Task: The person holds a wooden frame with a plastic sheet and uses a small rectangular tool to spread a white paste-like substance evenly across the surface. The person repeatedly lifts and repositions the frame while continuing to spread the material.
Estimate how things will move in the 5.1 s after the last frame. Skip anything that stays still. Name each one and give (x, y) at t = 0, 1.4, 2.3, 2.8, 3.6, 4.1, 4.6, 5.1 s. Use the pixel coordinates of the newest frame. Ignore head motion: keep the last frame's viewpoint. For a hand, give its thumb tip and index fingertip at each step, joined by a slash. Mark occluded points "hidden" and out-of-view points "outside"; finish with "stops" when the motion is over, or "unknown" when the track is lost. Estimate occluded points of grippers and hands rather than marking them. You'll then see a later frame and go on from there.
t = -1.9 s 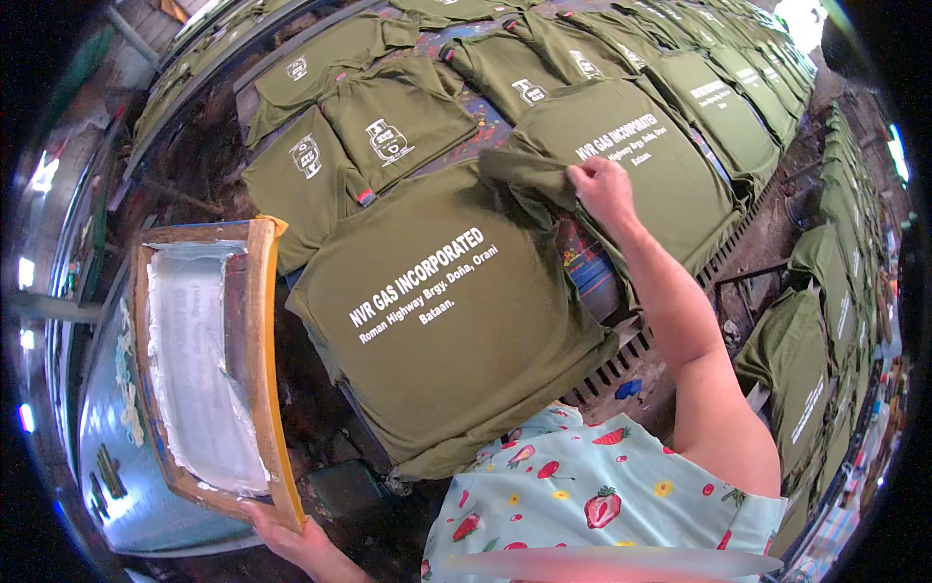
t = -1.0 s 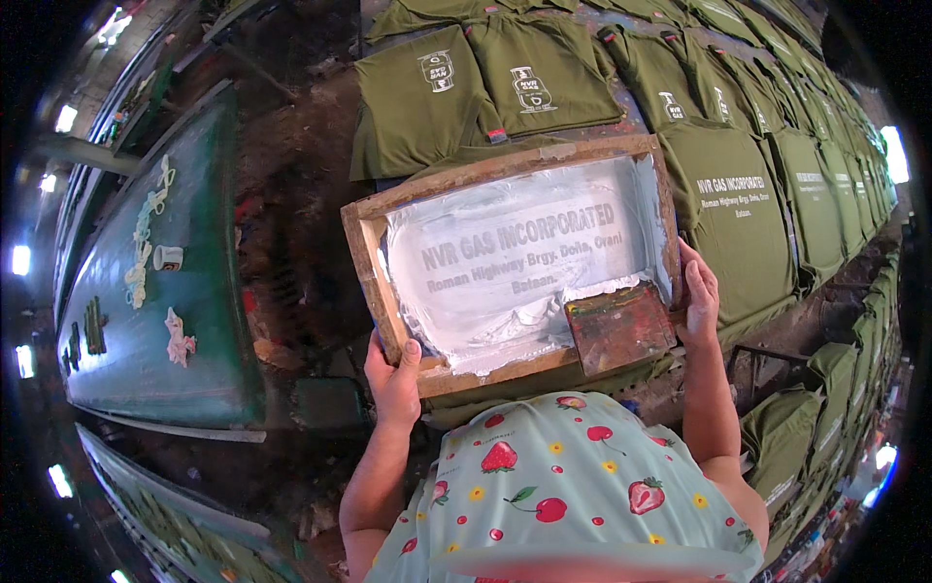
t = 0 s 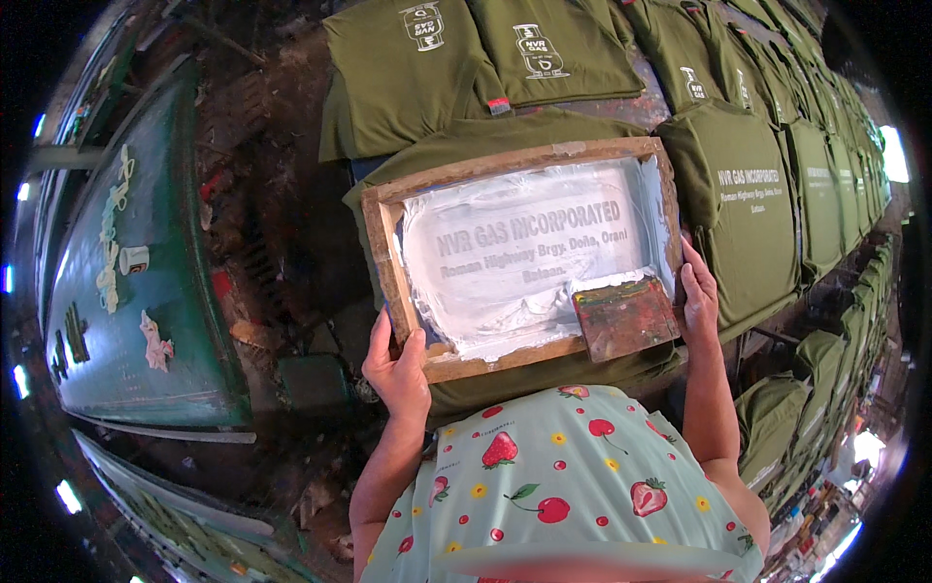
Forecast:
wooden screen printing frame: (521, 255) (531, 249) (537, 245) (523, 246) (521, 254) (521, 251) (523, 252) (529, 252)
paint-stained rectangular squeegee: (625, 316) (614, 322) (610, 322) (614, 321) (621, 315) (610, 299) (481, 238) (489, 306)
left hand: (416, 331)/(390, 302) (401, 341)/(380, 307) (395, 344)/(376, 310) (399, 341)/(378, 310) (415, 334)/(389, 306) (420, 321)/(394, 291) (418, 313)/(398, 285) (419, 309)/(401, 286)
right hand: (684, 263)/(677, 239) (672, 269)/(665, 242) (669, 265)/(659, 239) (670, 266)/(662, 239) (677, 262)/(673, 240) (643, 323)/(623, 296) (515, 237)/(488, 228) (522, 315)/(486, 305)

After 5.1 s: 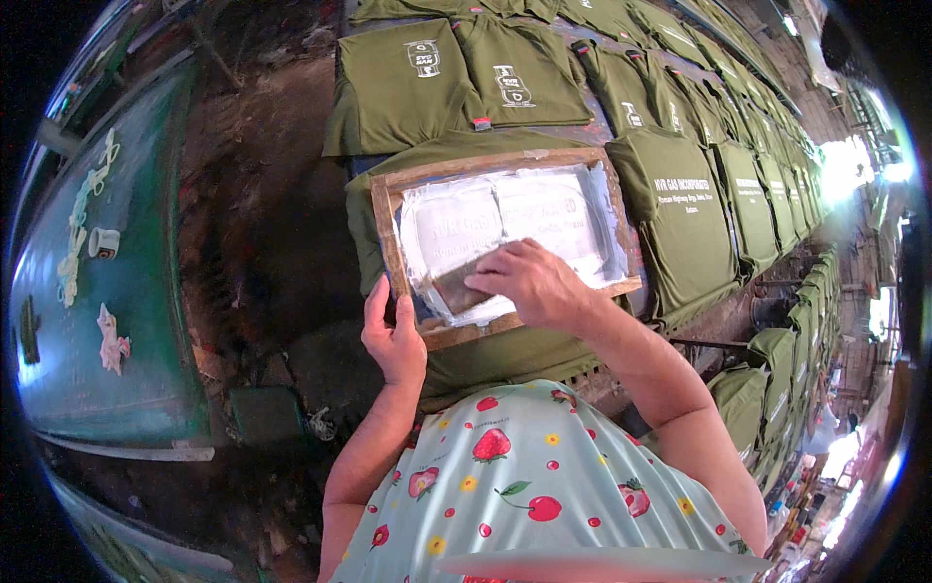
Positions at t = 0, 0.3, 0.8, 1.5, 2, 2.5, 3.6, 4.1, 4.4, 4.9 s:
wooden screen printing frame: (504, 243) (499, 240) (488, 236) (482, 240) (499, 249) (506, 244) (481, 246) (500, 245) stops
paint-stained rectangular squeegee: (475, 283) (527, 252) (545, 276) (567, 261) (484, 205) (457, 211) (578, 269) (452, 211) (486, 293) (435, 229)
left hand: (403, 298)/(387, 276) (397, 293)/(381, 272) (373, 297)/(353, 278) (371, 305)/(351, 286) (395, 309)/(375, 287) (402, 310)/(383, 286) (374, 311)/(356, 287) (390, 303)/(369, 279) stops
right hand: (504, 290)/(473, 281) (560, 243)/(531, 238) (565, 281)/(540, 276) (586, 279)/(567, 262) (516, 206)/(488, 198) (496, 209)/(466, 204) (600, 276)/(583, 264) (486, 218)/(460, 209) (514, 311)/(486, 296) (470, 212)/(445, 217)

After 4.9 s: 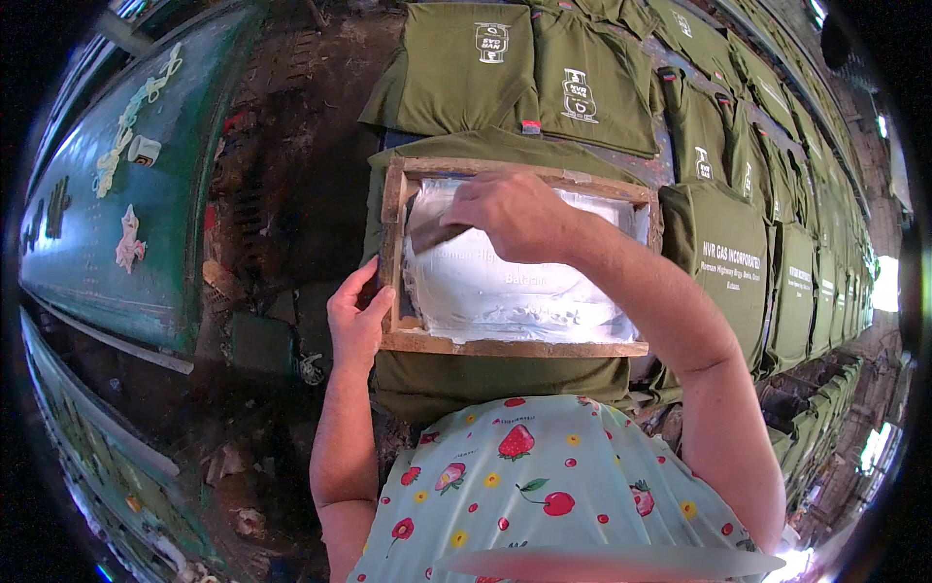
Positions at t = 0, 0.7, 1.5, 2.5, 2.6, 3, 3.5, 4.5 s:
wooden screen printing frame: (521, 261) (499, 264) (501, 261) (503, 266) (501, 264) (499, 257) (525, 254) (427, 197)
paint-stained rectangular squeegee: (444, 229) (602, 282) (572, 268) (573, 272) (598, 277) (582, 336) (581, 340) (490, 245)
left hand: (390, 291)/(378, 258) (366, 293)/(355, 263) (369, 275)/(364, 255) (363, 270)/(364, 259) (362, 267)/(366, 259) (375, 274)/(367, 254) (376, 273)/(365, 253) (308, 322)/(290, 298)
right hand: (486, 221)/(458, 218) (624, 297)/(607, 289) (597, 285)/(578, 264) (590, 270)/(582, 272) (615, 287)/(602, 284) (590, 369)/(584, 344) (644, 313)/(652, 278) (673, 276)/(695, 256)

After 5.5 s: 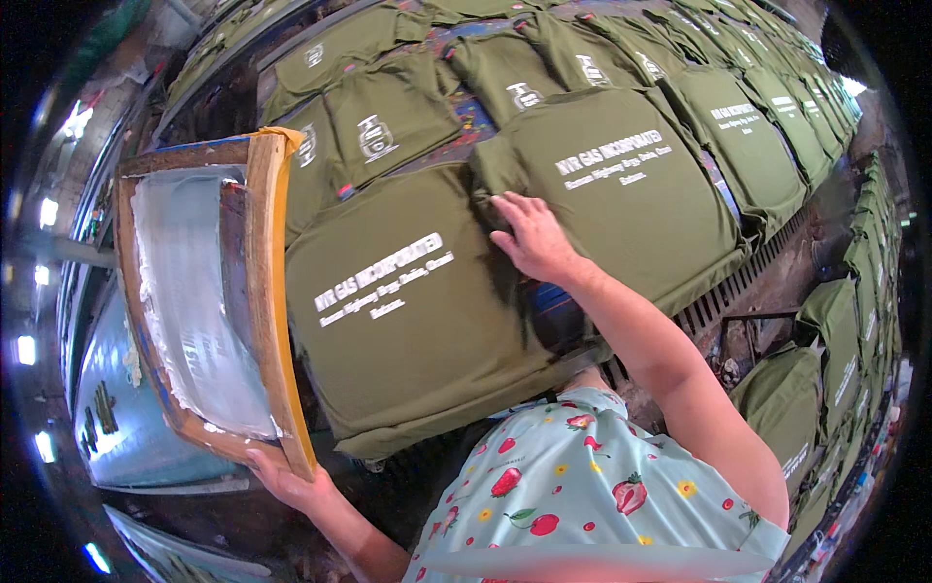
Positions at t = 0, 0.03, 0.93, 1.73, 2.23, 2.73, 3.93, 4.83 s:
wooden screen printing frame: (207, 303) (211, 297) (628, 181) (614, 189) (614, 191) (613, 184) stops
paint-stained rectangular squeegee: (233, 255) (236, 248) (715, 220) (698, 211) (699, 211) (698, 215) (691, 225) (691, 225)
left hand: (256, 454)/(239, 442) (257, 452)/(243, 438) (551, 264)/(514, 247) (544, 265)/(508, 247) (545, 268)/(509, 249) (541, 272)/(506, 252) (529, 284)/(494, 261) (529, 282)/(493, 260)
right hand: (494, 234)/(496, 198) (495, 234)/(496, 198) (750, 166)/(718, 153) (727, 178)/(707, 164) (728, 180)/(708, 167) (725, 185)/(706, 169) (716, 180)/(700, 167) (715, 184)/(699, 171)

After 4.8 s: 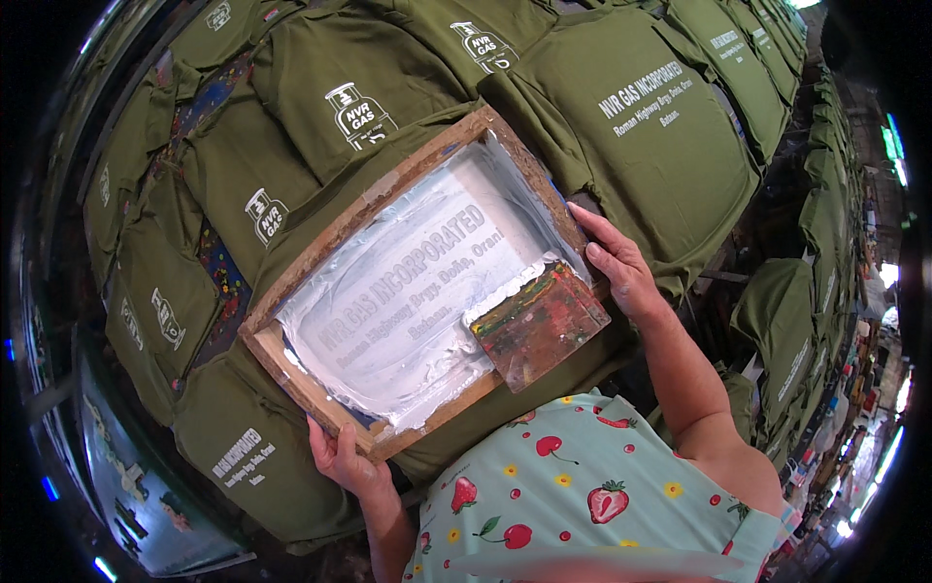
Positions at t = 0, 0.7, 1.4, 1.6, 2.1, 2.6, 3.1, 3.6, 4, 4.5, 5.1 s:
wooden screen printing frame: (415, 284) (412, 296) (422, 299) (417, 304) (416, 301) (411, 295) (409, 287) (411, 278) (411, 283) (415, 296) (410, 287)
paint-stained rectangular squeegee: (539, 324) (546, 319) (544, 317) (549, 314) (548, 312) (543, 317) (539, 318) (531, 323) (532, 321) (546, 311) (537, 300)
left hand: (346, 428)/(312, 405) (355, 421)/(318, 401) (362, 412)/(323, 391) (362, 413)/(324, 392) (362, 413)/(324, 393) (354, 417)/(320, 394) (352, 419)/(316, 396) (332, 419)/(310, 401) (337, 419)/(312, 398) (351, 404)/(322, 389) (342, 392)/(316, 374)

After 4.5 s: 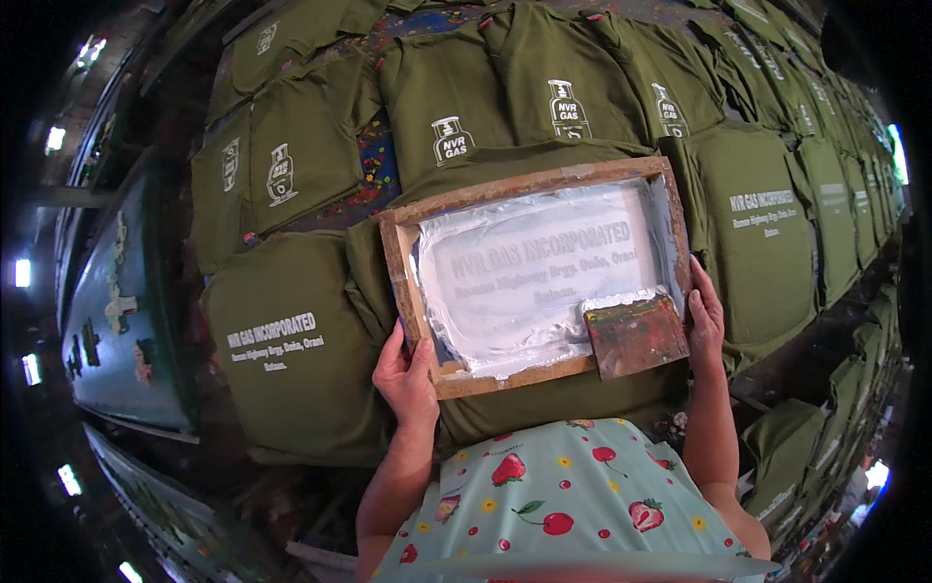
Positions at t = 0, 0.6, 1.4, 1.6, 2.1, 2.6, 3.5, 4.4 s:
wooden screen printing frame: (537, 274) (538, 264) (537, 256) (538, 254) (538, 255) (539, 259) (533, 265) (537, 269)
paint-stained rectangular squeegee: (635, 335) (631, 324) (606, 328) (605, 327) (614, 315) (626, 314) (632, 337) (625, 308)
left hand: (425, 340)/(402, 315) (422, 325)/(403, 299) (388, 330)/(372, 304) (389, 329)/(372, 303) (401, 316)/(383, 294) (415, 312)/(397, 290) (459, 383)/(382, 334) (479, 381)/(402, 319)
right hand: (693, 291)/(690, 259) (684, 278)/(681, 246) (657, 284)/(659, 245) (657, 283)/(658, 243) (662, 269)/(661, 233) (673, 271)/(669, 234) (698, 319)/(696, 294) (667, 316)/(643, 299)

